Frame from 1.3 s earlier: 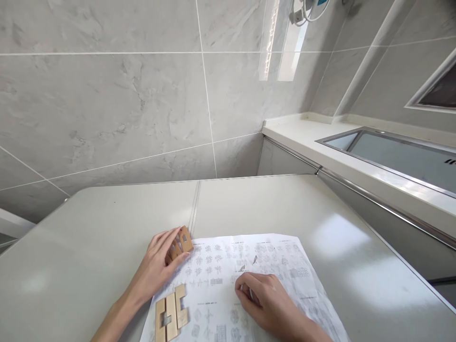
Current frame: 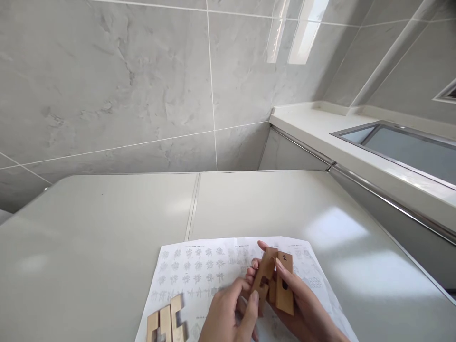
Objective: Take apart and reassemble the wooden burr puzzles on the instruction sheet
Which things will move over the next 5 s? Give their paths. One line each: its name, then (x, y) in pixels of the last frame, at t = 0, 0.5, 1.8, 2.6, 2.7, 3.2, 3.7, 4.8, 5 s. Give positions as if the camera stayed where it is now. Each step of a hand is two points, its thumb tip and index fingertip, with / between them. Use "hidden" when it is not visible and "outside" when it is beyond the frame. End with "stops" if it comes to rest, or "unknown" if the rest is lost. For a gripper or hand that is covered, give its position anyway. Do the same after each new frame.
brown notched wooden puzzle piece: (264, 279) (260, 287) (264, 295) (262, 295) (260, 292) (256, 283) (254, 281) (254, 283) (254, 284)
brown slotted wooden piece marked 2: (284, 283) (277, 278) (278, 275) (273, 272) (272, 272) (276, 272) (273, 272) (271, 278) (271, 279)
left hand: (260, 286)/(259, 307) (254, 292)/(245, 313) (259, 306)/(247, 326) (259, 296)/(246, 318) (256, 293)/(244, 316) (246, 282)/(249, 304) stops
right hand: (275, 258)/(259, 241) (281, 247)/(258, 245) (283, 268)/(267, 246) (273, 258)/(260, 252) (271, 259)/(260, 256) (275, 259)/(257, 250) (270, 262)/(252, 266) (271, 269)/(253, 251) (270, 270)/(252, 252)

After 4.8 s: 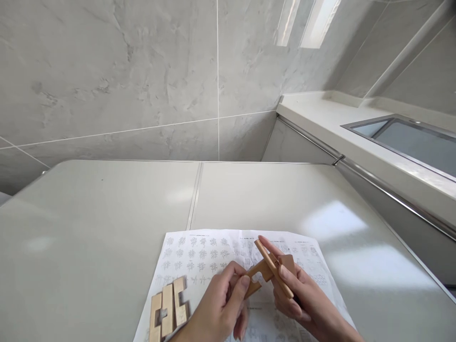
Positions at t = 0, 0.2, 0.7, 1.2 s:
brown notched wooden puzzle piece: (258, 274) (258, 275) (261, 273) (265, 281)
brown slotted wooden piece marked 2: (274, 269) (274, 270) (262, 280) (267, 287)
left hand: (250, 273)/(251, 294) (251, 275)/(250, 295) (254, 276)/(259, 287) (260, 286)/(269, 286)
right hand: (275, 261)/(256, 242) (275, 262)/(254, 242) (261, 274)/(241, 271) (279, 265)/(269, 311)

